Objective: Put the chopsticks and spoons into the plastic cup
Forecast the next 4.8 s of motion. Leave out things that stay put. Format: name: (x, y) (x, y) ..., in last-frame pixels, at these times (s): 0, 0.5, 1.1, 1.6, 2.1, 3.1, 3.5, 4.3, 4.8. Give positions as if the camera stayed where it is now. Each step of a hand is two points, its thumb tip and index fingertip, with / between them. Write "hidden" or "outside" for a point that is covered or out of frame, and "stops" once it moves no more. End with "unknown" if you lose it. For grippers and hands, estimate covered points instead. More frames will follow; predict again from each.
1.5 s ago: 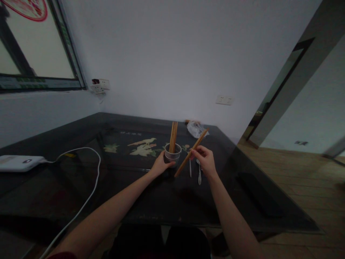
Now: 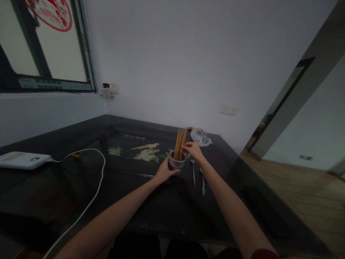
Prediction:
right hand: (181, 146)/(182, 148) (181, 148)/(183, 150) (181, 148)/(182, 150) (181, 148)/(183, 152) (182, 147)/(183, 149) (182, 147)/(182, 150) (182, 148)/(182, 150) (192, 169)/(189, 172) (187, 175)/(184, 177)

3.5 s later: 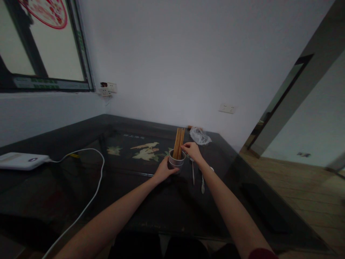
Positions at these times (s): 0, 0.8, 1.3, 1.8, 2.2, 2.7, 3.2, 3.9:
small metal spoon: (193, 170) (193, 170) (193, 170) (193, 170) (193, 170) (193, 170) (197, 178) (196, 156)
left hand: (178, 170)/(174, 158) (178, 169)/(174, 157) (178, 169)/(172, 154) (178, 165)/(178, 157) (202, 171)/(204, 169) (196, 163)/(195, 164) (197, 167)/(196, 166) (194, 140)/(191, 145)
right hand: (181, 146)/(181, 149) (191, 168)/(188, 170) (186, 173)/(183, 176) (190, 170)/(187, 172) (209, 164)/(206, 166) (210, 165)/(207, 167) (210, 164)/(207, 167) (208, 159)/(204, 162)

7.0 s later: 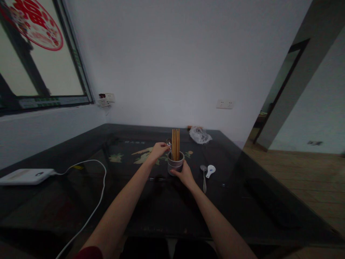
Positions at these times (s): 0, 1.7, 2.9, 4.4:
left hand: (170, 146)/(169, 150) (161, 134)/(162, 138) (178, 169)/(174, 180) (171, 176)/(167, 180)
right hand: (172, 171)/(178, 159) (172, 172)/(179, 158) (188, 168)/(189, 158) (210, 168)/(213, 169)

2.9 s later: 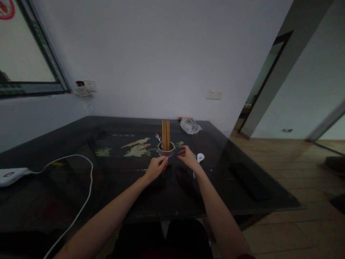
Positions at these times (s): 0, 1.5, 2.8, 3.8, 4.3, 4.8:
white ceramic soup spoon: (200, 158) (199, 158) (199, 159) (200, 153) (182, 150) (167, 135)
left hand: (168, 158)/(165, 169) (162, 166)/(158, 170) unknown
right hand: (178, 157)/(180, 148) (199, 156)/(201, 157) (199, 157)/(204, 159) (203, 150)/(203, 152) (184, 144)/(186, 148) (170, 129)/(171, 134)

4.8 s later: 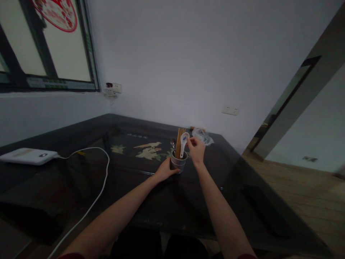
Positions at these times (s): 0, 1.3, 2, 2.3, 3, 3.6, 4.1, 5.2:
white ceramic soup spoon: (183, 143) (178, 154) stops
left hand: (179, 170)/(175, 159) (179, 170)/(176, 159) (179, 171)/(176, 159) (179, 171)/(176, 159) (179, 170)/(175, 159) (179, 171)/(176, 160) (177, 165)/(174, 156) (182, 170)/(179, 176)
right hand: (188, 138)/(187, 142) (182, 151)/(183, 153) (183, 152)/(184, 155) (182, 151)/(184, 154) (185, 151)/(185, 153) (210, 158)/(209, 165) (209, 161)/(208, 169) (208, 163)/(207, 170)

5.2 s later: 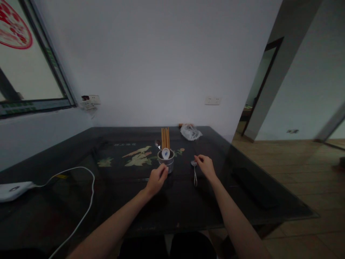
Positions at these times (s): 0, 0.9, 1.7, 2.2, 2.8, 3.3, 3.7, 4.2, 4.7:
large metal spoon: (195, 172) (195, 172) (192, 174) (193, 170) (176, 148) (160, 143) (164, 145) (162, 147) (162, 150)
left hand: (168, 169)/(166, 175) (194, 168)/(192, 168) (192, 172)/(191, 172) (194, 168)/(192, 170) (176, 148)/(175, 151) (161, 143)/(161, 143) (166, 146)/(166, 147) (165, 149)/(165, 150) (165, 153)/(163, 155)
right hand: (195, 156)/(195, 163) (198, 161)/(198, 163) (199, 160)/(199, 163) (203, 157)/(201, 161) (190, 159)/(190, 163) (186, 162)/(186, 166) (175, 167)/(177, 159) (166, 171)/(169, 155) (165, 169)/(169, 156)

